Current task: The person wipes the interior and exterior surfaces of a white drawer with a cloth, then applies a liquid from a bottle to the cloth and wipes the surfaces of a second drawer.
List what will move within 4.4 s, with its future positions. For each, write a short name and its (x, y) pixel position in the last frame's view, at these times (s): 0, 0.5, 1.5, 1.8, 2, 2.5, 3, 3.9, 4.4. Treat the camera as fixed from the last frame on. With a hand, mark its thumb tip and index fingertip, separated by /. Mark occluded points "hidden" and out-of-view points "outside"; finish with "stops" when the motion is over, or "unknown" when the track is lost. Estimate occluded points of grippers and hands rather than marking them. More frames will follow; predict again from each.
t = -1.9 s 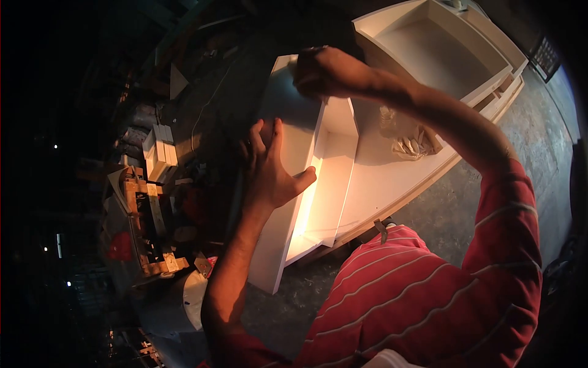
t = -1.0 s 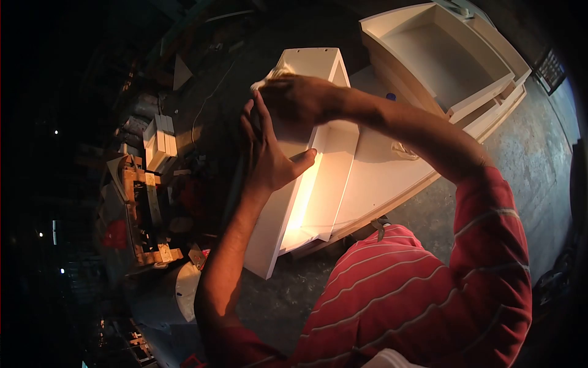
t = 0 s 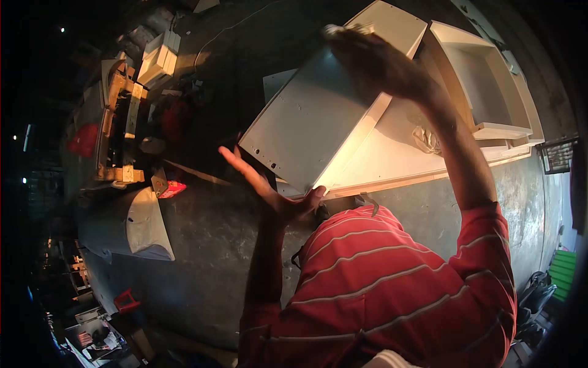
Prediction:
white wooden drawer: (333, 110) (341, 114) (338, 121) (342, 119) (339, 119) (315, 124) (329, 120) stops
small whitish wiping cloth: (347, 33) (337, 103) (310, 165) (313, 167) (346, 115) (325, 160) (356, 105) (292, 173) (264, 141)
left hand: (323, 186)/(218, 148) (326, 178)/(237, 136) (328, 172)/(245, 132) (325, 172)/(251, 126) (332, 178)/(264, 122) (335, 168)/(268, 130) (337, 177)/(284, 126) (331, 163)/(240, 138) (326, 164)/(231, 137)
right hand: (349, 63)/(335, 48) (345, 128)/(339, 117) (315, 183)/(312, 179) (316, 177)/(314, 171) (346, 124)/(349, 121) (331, 162)/(327, 161) (364, 119)/(358, 108) (297, 170)/(285, 173) (272, 134)/(262, 132)

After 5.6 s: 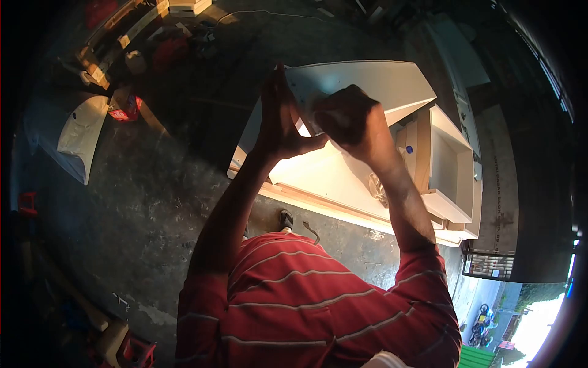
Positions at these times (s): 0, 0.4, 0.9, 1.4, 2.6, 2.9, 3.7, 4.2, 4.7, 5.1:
small whitish wiping cloth: (317, 109) (336, 83) (330, 90) (326, 101) (349, 96) (357, 94) (352, 79) (335, 98) (341, 102) (329, 112)
right hand: (325, 115)/(323, 104) (337, 92)/(336, 85) (332, 98)/(331, 89) (326, 106)/(325, 97) (352, 110)/(350, 98) (352, 109)/(354, 98) (347, 87)/(351, 81) (335, 109)/(338, 101) (337, 107)/(340, 99) (329, 114)/(336, 106)

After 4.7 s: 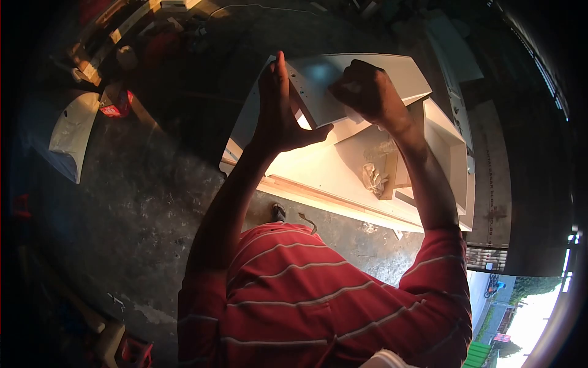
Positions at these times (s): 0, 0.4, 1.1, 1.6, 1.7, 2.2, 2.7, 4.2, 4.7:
small whitish wiping cloth: (338, 90) (326, 100) (336, 89) (338, 90) (330, 101) (334, 98) (321, 77) (309, 84) (308, 78)
right hand: (333, 95)/(337, 87) (326, 102)/(333, 94) (331, 97)/(337, 91) (335, 98)/(341, 91) (326, 105)/(332, 95) (333, 101)/(334, 90) (320, 89)/(318, 78) (308, 85)/(310, 72) (302, 83)/(306, 72)

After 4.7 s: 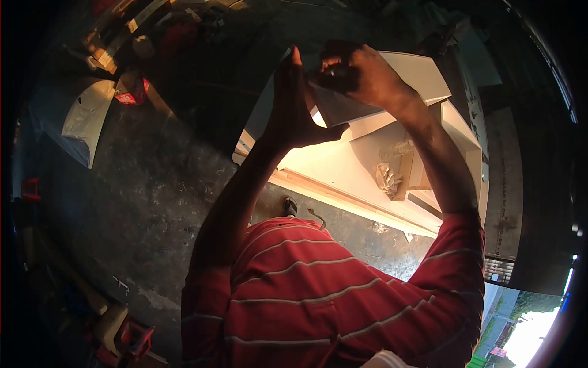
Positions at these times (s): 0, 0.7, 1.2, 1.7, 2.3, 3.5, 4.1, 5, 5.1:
white wooden drawer: (373, 94) (370, 93) (366, 92) (353, 94) (358, 90) (359, 92) stops
small whitish wiping cloth: (323, 72) (374, 99) (382, 108) (378, 105) (375, 100) (366, 112) (361, 113) (367, 86) (361, 91)
right hand: (317, 77)/(322, 66) (366, 105)/(370, 102) (374, 107)/(381, 106) (369, 108)/(376, 105) (369, 99)/(380, 99) (361, 110)/(371, 108) (357, 110)/(364, 107) (358, 88)/(368, 88) (353, 91)/(364, 91)

